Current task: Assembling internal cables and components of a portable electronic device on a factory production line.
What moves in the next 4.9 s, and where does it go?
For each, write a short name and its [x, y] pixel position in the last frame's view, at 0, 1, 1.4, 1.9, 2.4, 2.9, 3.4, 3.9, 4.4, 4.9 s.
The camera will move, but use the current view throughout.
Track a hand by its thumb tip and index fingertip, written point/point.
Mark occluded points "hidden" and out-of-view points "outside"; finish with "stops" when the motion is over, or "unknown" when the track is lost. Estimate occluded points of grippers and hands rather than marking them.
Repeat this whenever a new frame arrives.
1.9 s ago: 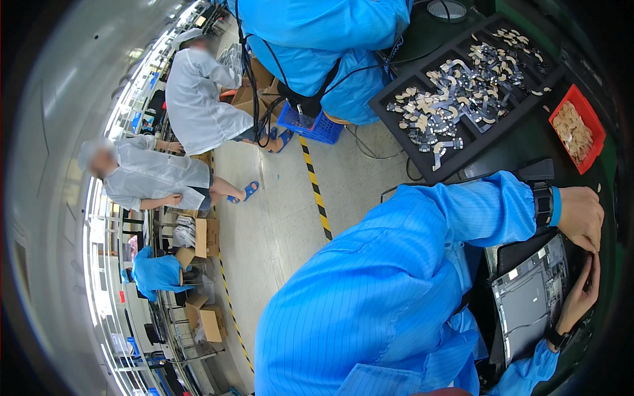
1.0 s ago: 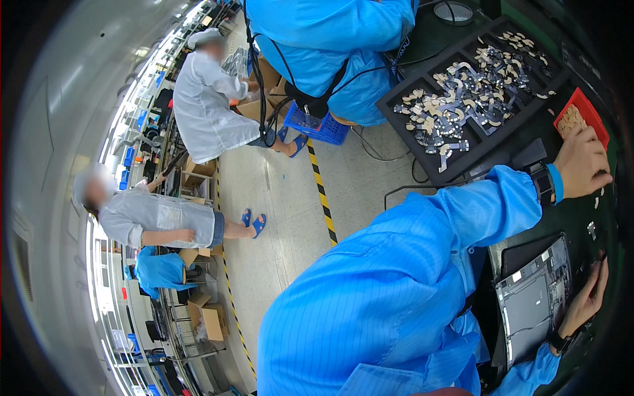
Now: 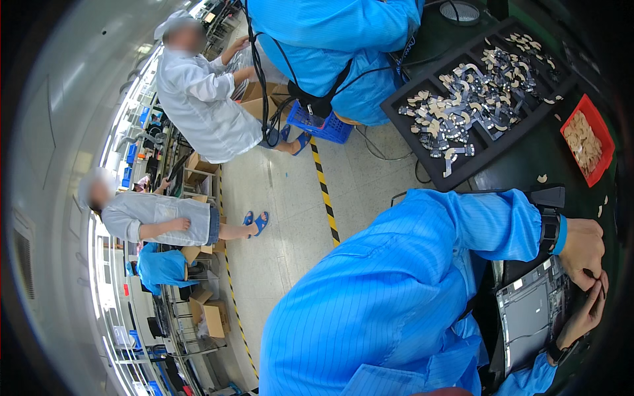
open tablet chassis on black tray: [532, 312] [532, 312] [532, 312] [519, 316] [518, 335] stops
black flex cable: hidden [515, 393] [518, 372] [529, 357] [527, 384] [527, 371] [527, 367] stops
left hand: [587, 284]/[582, 272] [572, 285]/[577, 284] [557, 292]/[559, 285] [550, 305]/[557, 301] [536, 341]/[537, 356] [536, 334]/[538, 351] [541, 334]/[542, 347] stops
right hand: [597, 287]/[603, 274] outside/[520, 395] [526, 362]/[528, 360] [535, 344]/[537, 340] [534, 380]/[538, 376] [534, 368]/[533, 364] [532, 362]/[529, 361] stops

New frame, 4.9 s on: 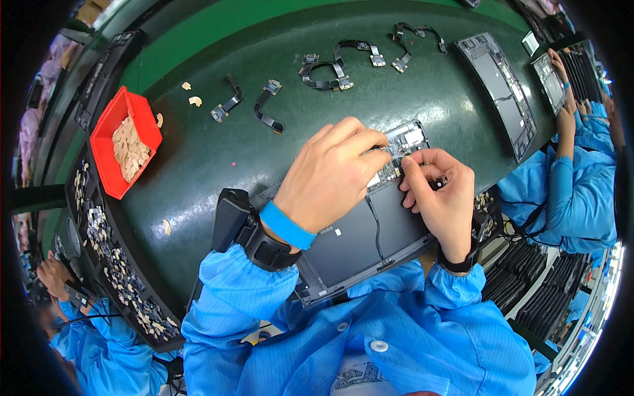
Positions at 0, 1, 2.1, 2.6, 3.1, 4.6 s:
open tablet chassis on black tray: [357, 216] [357, 216] [357, 216] [357, 216] [357, 216] [366, 227]
black flex cable: [410, 169] [408, 170] [429, 176] [420, 177] [419, 175] hidden
left hand: [358, 169]/[383, 157] [368, 175]/[389, 165] [422, 191]/[427, 175] [417, 190]/[426, 180] [420, 190]/[426, 181] [423, 260]/[442, 201]
right hand: [406, 162]/[405, 165] [404, 162]/[402, 167] [438, 163]/[429, 154] [457, 152]/[450, 145] [455, 154]/[449, 145] [459, 190]/[453, 167]

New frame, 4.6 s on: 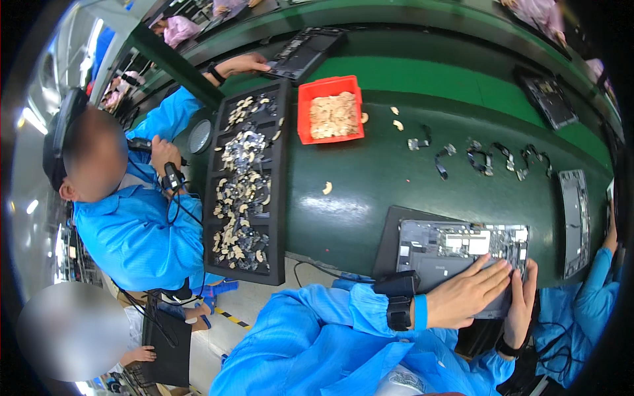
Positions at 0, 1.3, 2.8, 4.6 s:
open tablet chassis on black tray: [462, 262] [460, 72] [327, 67] [327, 67]
open tablet chassis on black tray: [550, 100] [550, 100] [546, 142] [450, 238]
left hand: [471, 318]/[506, 275] [415, 286]/[419, 248] [253, 195]/[246, 181] [428, 242]/[431, 228]
right hand: [518, 275]/[521, 259] [533, 94]/[525, 93] [597, 176]/[590, 154] [444, 256]/[437, 236]

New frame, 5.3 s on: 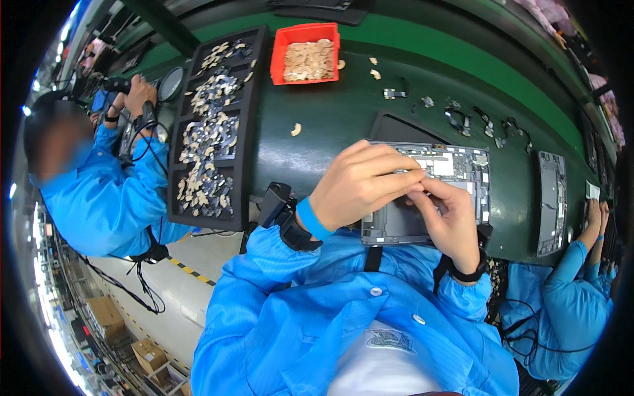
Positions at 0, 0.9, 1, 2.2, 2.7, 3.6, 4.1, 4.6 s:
black flex cable: [418, 188] [421, 175] [421, 176] [433, 177] [442, 184] [458, 176] [452, 198] [489, 205]
left hand: [407, 190]/[419, 176] [298, 134]/[297, 122] [297, 133]/[296, 123] [291, 101]/[288, 100] [292, 102]/[290, 101] [393, 106]/[380, 107] [444, 210]/[443, 200] [447, 168]/[461, 167]
right hand: [413, 193]/[407, 187] [432, 194]/[424, 177] [431, 195]/[423, 178] [441, 197]/[434, 181] [449, 204]/[440, 190] [456, 200]/[454, 182] [456, 203]/[457, 184] [490, 204]/[490, 197]

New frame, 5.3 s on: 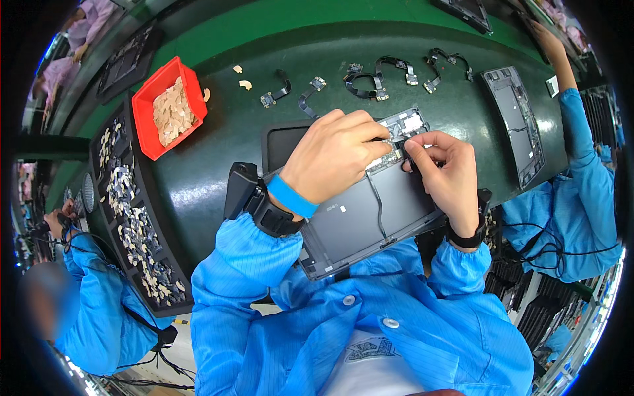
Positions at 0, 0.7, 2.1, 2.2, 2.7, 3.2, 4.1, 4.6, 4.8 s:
black flex cable: [407, 151] [404, 153] [403, 155] [402, 155] [404, 155] [415, 152] [429, 153] [420, 153] [421, 153]
left hand: [368, 158]/[385, 149] [369, 160]/[386, 150] [373, 159]/[385, 153] [374, 159]/[386, 152] [374, 157]/[390, 150] [377, 154]/[386, 149] [422, 170]/[426, 158] [419, 173]/[425, 162] [419, 175]/[425, 164]
right hand: [410, 146]/[410, 149] [408, 147]/[409, 151] [407, 147]/[407, 150] [408, 147]/[407, 149] [408, 145]/[408, 148] [418, 136]/[414, 135] [458, 125]/[450, 121] [449, 134]/[443, 132] [449, 134]/[443, 133]

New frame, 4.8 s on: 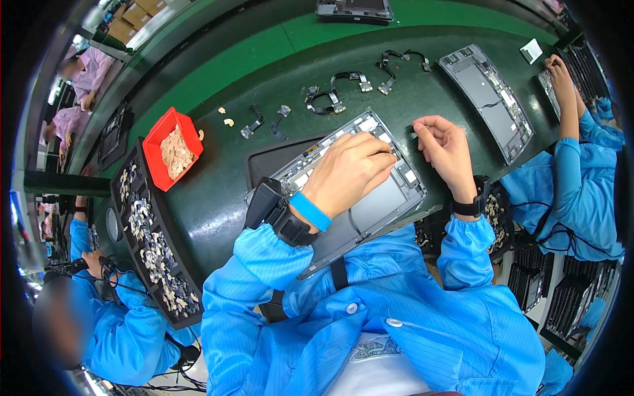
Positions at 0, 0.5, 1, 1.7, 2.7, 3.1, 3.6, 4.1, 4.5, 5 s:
open tablet chassis on black tray: [339, 192] [339, 192] [322, 190] [319, 190] [301, 229] [233, 27] [145, 96] [130, 110] stops
open tablet chassis on black tray: [354, 10] [354, 10] [354, 10] [354, 10] [354, 10] [354, 10] [354, 10] [297, 12] [258, 5] [419, 168]
left hand: [387, 172]/[391, 161] [391, 163]/[391, 155] [401, 226]/[389, 164] [255, 233]/[228, 219] [269, 270]/[256, 206] [276, 267]/[277, 233] [292, 265]/[288, 253] [289, 264]/[279, 245] [279, 250]/[272, 232] [276, 241]/[272, 228]
right hand: [416, 128]/[412, 128] [406, 154]/[402, 155] [397, 150]/[399, 149] [362, 143]/[386, 144] [442, 154]/[422, 155] outside/[377, 0] [225, 17]/[232, 25] outside/[351, 9] outside [449, 200]/[437, 178]

